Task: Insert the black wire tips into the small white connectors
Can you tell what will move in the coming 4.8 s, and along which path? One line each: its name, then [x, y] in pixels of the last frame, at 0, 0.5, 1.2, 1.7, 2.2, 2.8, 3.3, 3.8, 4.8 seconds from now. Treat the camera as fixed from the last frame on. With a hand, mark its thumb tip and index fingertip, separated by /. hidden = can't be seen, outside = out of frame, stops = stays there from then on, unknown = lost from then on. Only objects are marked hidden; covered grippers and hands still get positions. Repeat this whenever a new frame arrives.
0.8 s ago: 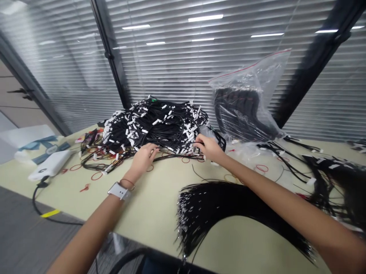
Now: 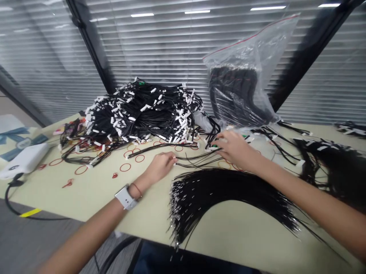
black wire harness with white connectors: hidden hidden hidden hidden [154, 153] [144, 123] [197, 143] [210, 164] [216, 164]
thin black wire harness with white connectors: [199, 158] [210, 156] [168, 131] hidden hidden hidden hidden hidden hidden
black sleeved cable with white ends: [160, 146] [160, 146] [160, 146] [148, 149] [155, 81] hidden hidden hidden hidden
left hand: [177, 159]/[176, 164] [177, 163]/[178, 163] [133, 135]/[132, 140] [131, 160]/[132, 156] [127, 147]/[129, 148] [113, 120]/[116, 116] [165, 138]/[167, 137] [172, 165]/[172, 167] [177, 169]/[180, 169]
right hand: [217, 150]/[212, 145] [188, 197]/[190, 199] [210, 125]/[204, 125] [164, 137]/[167, 142] [172, 87]/[169, 92] [177, 102]/[179, 92] [234, 145]/[222, 136] [187, 194]/[188, 195] [189, 167]/[187, 171]

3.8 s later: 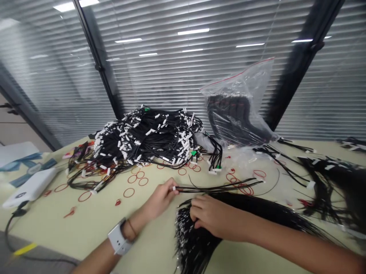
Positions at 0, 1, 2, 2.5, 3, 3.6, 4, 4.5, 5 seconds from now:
black wire harness with white connectors: [216, 188] [222, 188] stops
left hand: [178, 190]/[177, 191] [182, 194]/[185, 194] [187, 198]/[188, 197] [186, 199]/[187, 200] [186, 200]/[190, 200] [189, 202]/[192, 202] [188, 197]/[190, 197] [188, 200]/[191, 201] [189, 200]/[192, 202]
right hand: [195, 224]/[196, 225] [195, 192]/[193, 197] [194, 195]/[193, 200] [193, 198]/[193, 203] [195, 197]/[195, 202] [195, 198]/[195, 203] [196, 195]/[195, 200] [194, 198]/[194, 203] [193, 198]/[194, 203]

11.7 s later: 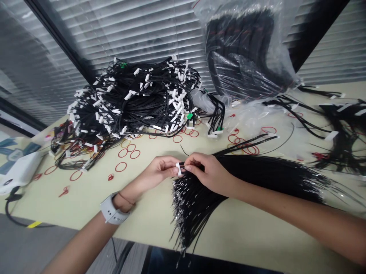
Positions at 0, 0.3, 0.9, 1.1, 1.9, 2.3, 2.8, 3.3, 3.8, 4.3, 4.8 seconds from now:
right hand: [189, 166]/[187, 170] [186, 168]/[185, 171] [190, 166]/[187, 171] [189, 167]/[186, 174] [186, 173]/[184, 181] [187, 175]/[184, 182] [188, 171]/[183, 176] [188, 172]/[184, 179] [200, 187]/[198, 194] [191, 173]/[195, 179] [192, 164]/[193, 169]

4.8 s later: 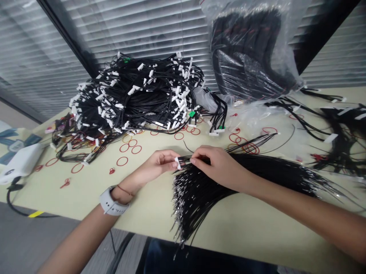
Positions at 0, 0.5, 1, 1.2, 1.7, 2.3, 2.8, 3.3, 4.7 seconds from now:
black wire harness with white connectors: [228, 150] [227, 152] [227, 151] [228, 152] [228, 153] [228, 152] [229, 152] [229, 151] [243, 149]
left hand: [181, 164]/[183, 161] [181, 165]/[183, 162] [181, 167]/[184, 163] [181, 168]/[184, 164] [182, 170]/[185, 169] [181, 171]/[185, 170] [183, 172]/[187, 172] [184, 172]/[187, 171] [184, 171]/[191, 164]
right hand: [193, 160]/[194, 165] [194, 161]/[195, 167] [192, 163]/[194, 169] [193, 163]/[195, 170] [193, 167]/[196, 174] [194, 168]/[196, 175] [191, 168]/[193, 175] [189, 166]/[191, 172] [206, 141]/[208, 146]

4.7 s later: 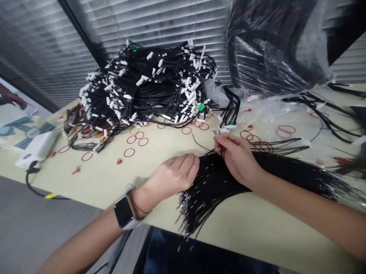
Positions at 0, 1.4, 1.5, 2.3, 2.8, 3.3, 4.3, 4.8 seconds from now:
black wire harness with white connectors: [257, 146] [240, 147] [241, 147] [240, 147] [242, 147] [238, 147] stops
left hand: [191, 166]/[198, 159] [189, 159]/[193, 158] [190, 159]/[193, 158] [191, 161]/[196, 160] [192, 157]/[195, 154] [187, 152]/[189, 149] [189, 157]/[190, 153] [190, 159]/[191, 154]
right hand: [216, 136]/[218, 142] [199, 158]/[200, 163] [199, 159]/[199, 164] [197, 159]/[197, 165] [204, 150]/[201, 154] [204, 156]/[194, 156] [198, 159]/[196, 164] [196, 160]/[194, 164]

